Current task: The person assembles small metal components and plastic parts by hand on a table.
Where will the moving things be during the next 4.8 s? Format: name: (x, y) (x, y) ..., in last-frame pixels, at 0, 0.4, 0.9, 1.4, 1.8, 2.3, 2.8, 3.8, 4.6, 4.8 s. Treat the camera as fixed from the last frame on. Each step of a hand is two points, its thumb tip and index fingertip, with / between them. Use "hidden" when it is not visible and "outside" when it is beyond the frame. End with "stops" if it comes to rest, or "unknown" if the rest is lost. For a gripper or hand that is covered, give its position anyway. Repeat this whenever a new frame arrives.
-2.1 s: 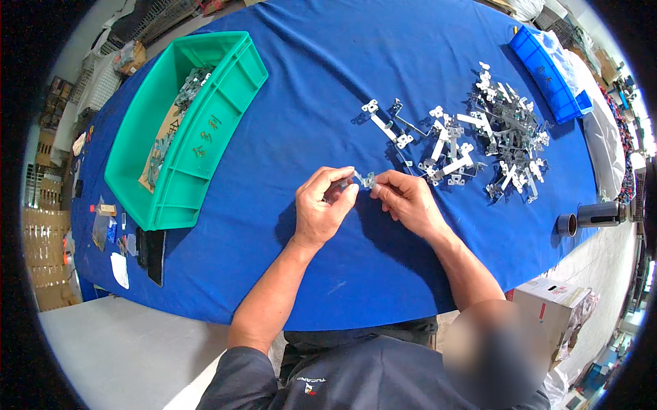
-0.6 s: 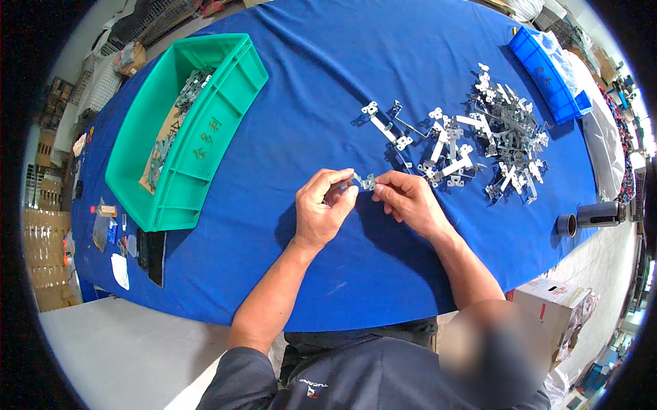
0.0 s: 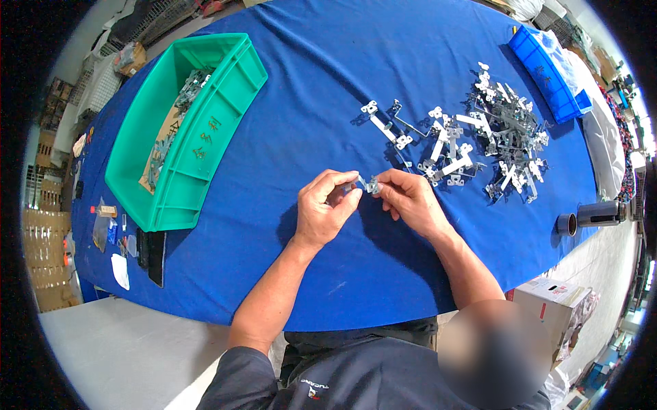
bent metal bracket with holed ends: (360, 183) (367, 190) (358, 181) (359, 181) (365, 187) (370, 193) (353, 179) (349, 185) (341, 180) (342, 182)
left hand: (357, 190)/(355, 176) (363, 196)/(362, 180) (354, 189)/(353, 173) (356, 189)/(354, 175) (360, 194)/(360, 178) (363, 198)/(365, 183) (355, 187)/(353, 174) (348, 196)/(347, 176) stops
right hand: (378, 186)/(373, 187) (381, 180)/(371, 178) (380, 184)/(373, 188) (379, 187)/(372, 188) (381, 179)/(372, 178) (388, 170)/(383, 173) (385, 170)/(380, 172) (372, 184)/(367, 179) stops

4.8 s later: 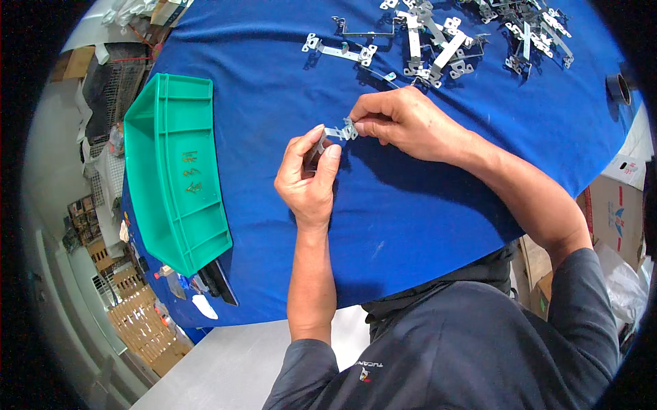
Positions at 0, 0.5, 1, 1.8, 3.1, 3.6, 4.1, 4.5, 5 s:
bent metal bracket with holed ends: (327, 137) (347, 142) (326, 136) (329, 136) (329, 136) (339, 136) (325, 135) (335, 137) (347, 140)
small thin metal blade: (352, 121) (346, 109) (352, 123) (352, 113) (353, 122) (350, 118) (355, 119) (355, 122) (355, 96)
left hand: (337, 146)/(322, 127) (350, 151)/(340, 132) (335, 146)/(319, 128) (341, 147)/(326, 129) (336, 147)/(321, 128) (344, 147)/(333, 126) (334, 144)/(319, 126) (342, 148)/(330, 128) (349, 149)/(340, 129)
right hand: (361, 128)/(357, 123) (356, 119)/(353, 120) (360, 128)/(359, 125) (362, 118)/(362, 122) (360, 126)/(360, 125) (359, 116)/(354, 121) (361, 123)/(360, 123) (361, 125)/(359, 124) (359, 108)/(358, 111)

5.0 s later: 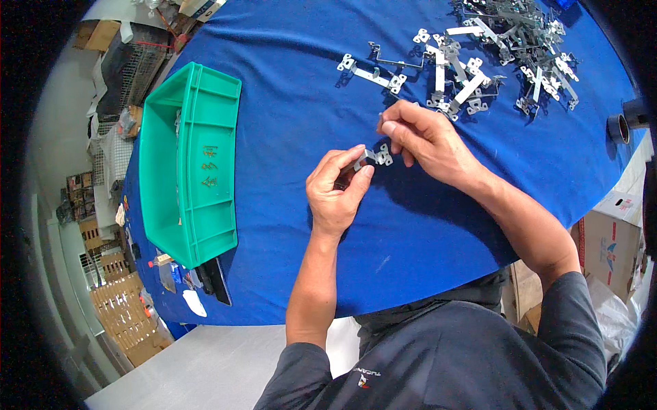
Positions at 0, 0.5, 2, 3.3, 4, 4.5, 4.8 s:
bent metal bracket with holed ends: (368, 159) (353, 153) (366, 157) (368, 159) (356, 154) (376, 162) (347, 145)
small thin metal blade: (381, 119) (376, 145) hidden (375, 139) (377, 143) (385, 119) (372, 143)
left hand: (368, 167)/(363, 147) (358, 163)/(349, 144) (368, 167)/(362, 146) (373, 169)/(367, 149) (362, 163)/(354, 145) (374, 170)/(369, 148) (350, 152)/(347, 139)
right hand: (383, 130)/(380, 133) (383, 147)/(381, 148) (379, 140)/(375, 141) (382, 141)/(377, 144) (383, 145)/(379, 147) (385, 130)/(384, 137) (380, 146)/(378, 151)

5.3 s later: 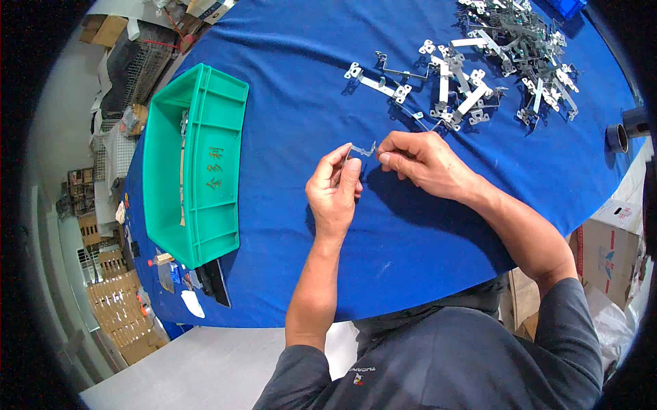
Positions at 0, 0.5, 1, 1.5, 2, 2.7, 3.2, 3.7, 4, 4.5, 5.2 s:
bent metal bracket with holed ends: (352, 152) (354, 158) (362, 162) (348, 156) (361, 165) (353, 158) (361, 162) (350, 157) (354, 159) (363, 163) (344, 153)
small thin metal blade: (378, 151) (380, 150) (384, 141) (378, 153) (377, 150) (380, 151) (387, 131) (379, 154) (382, 154) (383, 146) (377, 147)
left hand: (355, 159)/(352, 146) (367, 164)/(353, 149) (374, 169)/(361, 151) (357, 161)/(347, 146) (375, 169)/(362, 153) (365, 164)/(352, 149) (372, 168)/(360, 150) (361, 163)/(350, 148) (366, 165)/(353, 149) (374, 169)/(362, 152) (351, 160)/(342, 145)
right hand: (384, 156)/(384, 160) (387, 155)/(388, 153) (387, 145)/(387, 139) (387, 161)/(383, 159) (385, 156)/(387, 151) (386, 156)/(386, 156) (390, 143)/(388, 138) (385, 158)/(384, 162) (385, 157)/(386, 153) (387, 151)/(391, 145) (385, 152)/(383, 156)

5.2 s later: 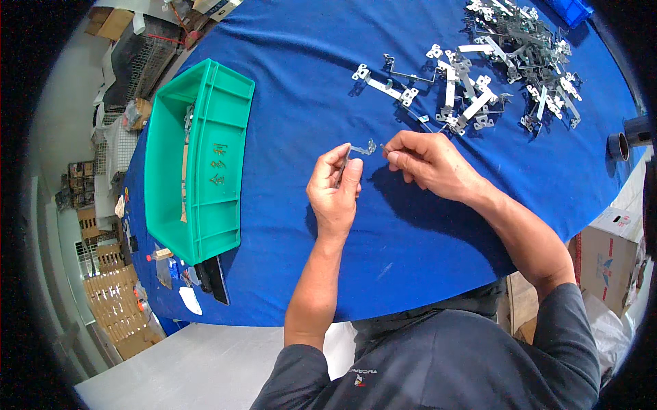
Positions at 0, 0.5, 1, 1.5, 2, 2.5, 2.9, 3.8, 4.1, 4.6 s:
bent metal bracket with holed ends: (349, 154) (354, 156) (359, 159) (358, 158) (358, 159) (365, 164) (351, 155) (356, 159) (354, 157) (363, 162)
small thin metal blade: (383, 149) (383, 156) (387, 155) (394, 134) (387, 155) (391, 139) (382, 154) (393, 136) (384, 157) (382, 149)
left hand: (356, 160)/(347, 146) (365, 163)/(354, 148) (370, 166)/(359, 149) (371, 166)/(360, 150) (370, 165)/(358, 148) (376, 168)/(365, 151) (362, 163)/(352, 147) (369, 165)/(358, 148) (364, 163)/(354, 147) (377, 167)/(364, 152)
right hand: (390, 154)/(388, 158) (391, 160)/(388, 162) (391, 159)/(395, 157) (397, 142)/(396, 145) (390, 161)/(388, 158) (393, 149)/(393, 143) (389, 161)/(389, 162) (395, 146)/(398, 146) (390, 160)/(389, 162) (390, 158)/(389, 150)

